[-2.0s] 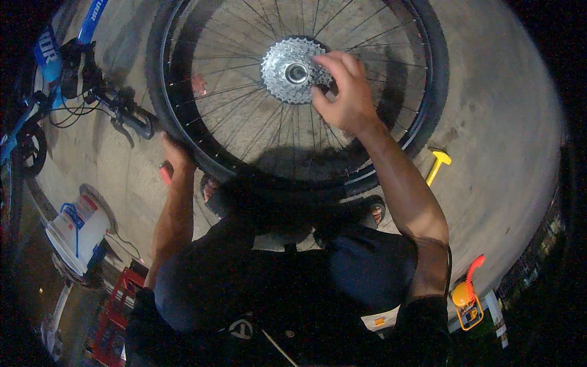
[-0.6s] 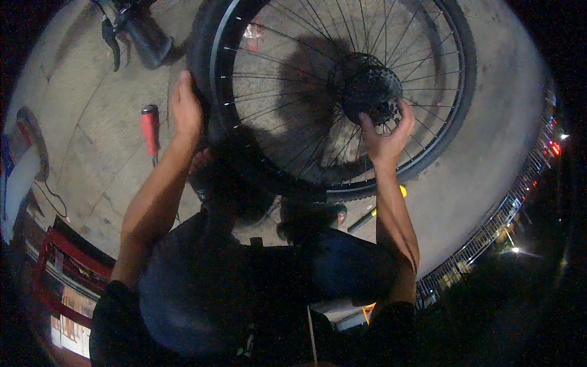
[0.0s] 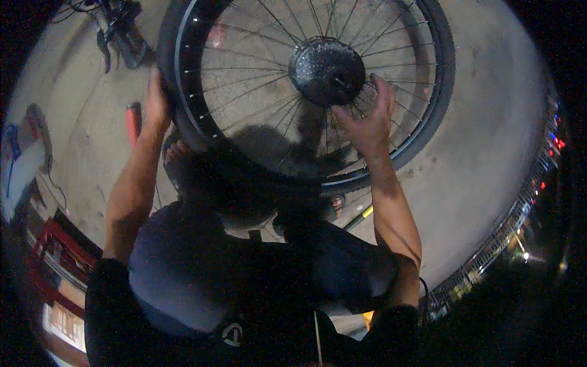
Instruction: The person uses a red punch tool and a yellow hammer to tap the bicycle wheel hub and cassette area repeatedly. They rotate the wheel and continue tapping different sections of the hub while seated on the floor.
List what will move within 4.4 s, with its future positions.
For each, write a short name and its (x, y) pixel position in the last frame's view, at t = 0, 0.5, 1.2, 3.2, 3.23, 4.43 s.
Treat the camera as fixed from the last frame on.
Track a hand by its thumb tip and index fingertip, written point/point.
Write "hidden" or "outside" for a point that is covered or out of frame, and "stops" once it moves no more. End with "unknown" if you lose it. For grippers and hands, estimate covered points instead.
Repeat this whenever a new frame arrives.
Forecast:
bicycle wheel with black tire: (312, 62) (301, 66) (299, 66) (289, 69) (299, 70) (309, 68)
silver sprocket cassette: (330, 73) (327, 77) (323, 75) (307, 75) (316, 76) (325, 78)
left hand: (152, 71)/(169, 72) (143, 74)/(146, 76) (144, 76)/(157, 79) (149, 84)/(152, 83) (152, 83)/(158, 84) (198, 141)/(173, 128)
right hand: (340, 107)/(376, 77) (324, 101)/(349, 67) (322, 98)/(343, 65) (316, 107)/(335, 76) (320, 105)/(339, 77) (342, 108)/(369, 88)

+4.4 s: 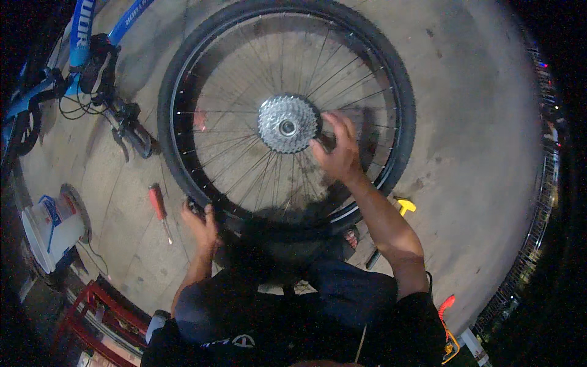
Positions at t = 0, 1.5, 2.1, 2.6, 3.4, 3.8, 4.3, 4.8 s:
right hand: (314, 144)/(327, 116) (298, 141)/(304, 109) (291, 144)/(298, 105) (283, 144)/(299, 104) (288, 142)/(295, 106) (288, 141)/(298, 101) stops

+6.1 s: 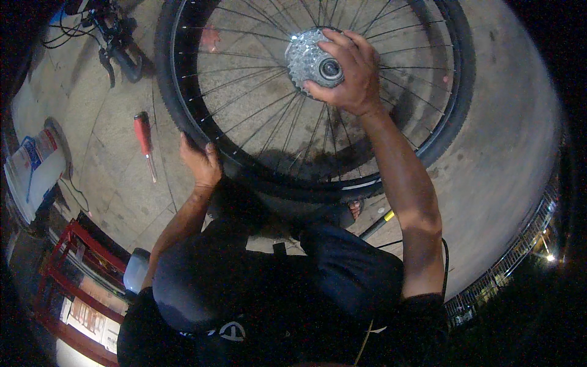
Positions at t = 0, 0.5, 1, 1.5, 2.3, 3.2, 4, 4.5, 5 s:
bicycle wheel with black tire: (316, 60) (312, 62) (315, 58) (315, 59) (315, 58) (315, 58) (311, 58) (306, 60) (302, 58)
silver sprocket cassette: (320, 63) (318, 65) (319, 62) (321, 63) (321, 61) (319, 62) (303, 64) (297, 63) (296, 62)
left hand: (211, 144)/(182, 133) (209, 143)/(183, 133) (209, 142)/(183, 131) (208, 142)/(183, 131) (208, 141)/(184, 130) (206, 142)/(182, 131) (199, 144)/(175, 134) (196, 145)/(173, 134) (193, 146)/(172, 134)

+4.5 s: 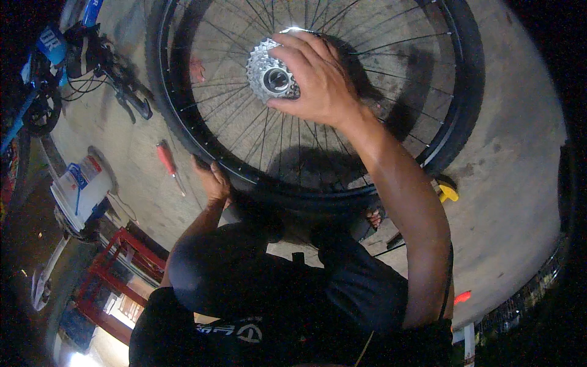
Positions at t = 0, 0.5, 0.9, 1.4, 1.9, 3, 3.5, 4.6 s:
silver sprocket cassette: (280, 73) (277, 72) (278, 73) (288, 72) (300, 69) (311, 59) stops
left hand: (213, 163)/(193, 155) (212, 163)/(192, 154) (212, 163)/(193, 154) (216, 163)/(196, 155) (220, 162)/(200, 152) (220, 162)/(217, 157) (218, 161)/(219, 165) (216, 159)/(221, 161)
right hand: (276, 98)/(273, 53) (275, 97)/(273, 53) (280, 96)/(273, 53) (286, 98)/(277, 53) (291, 96)/(282, 51) (315, 91)/(311, 52) (420, 98)/(442, 80) (471, 133)/(465, 131)

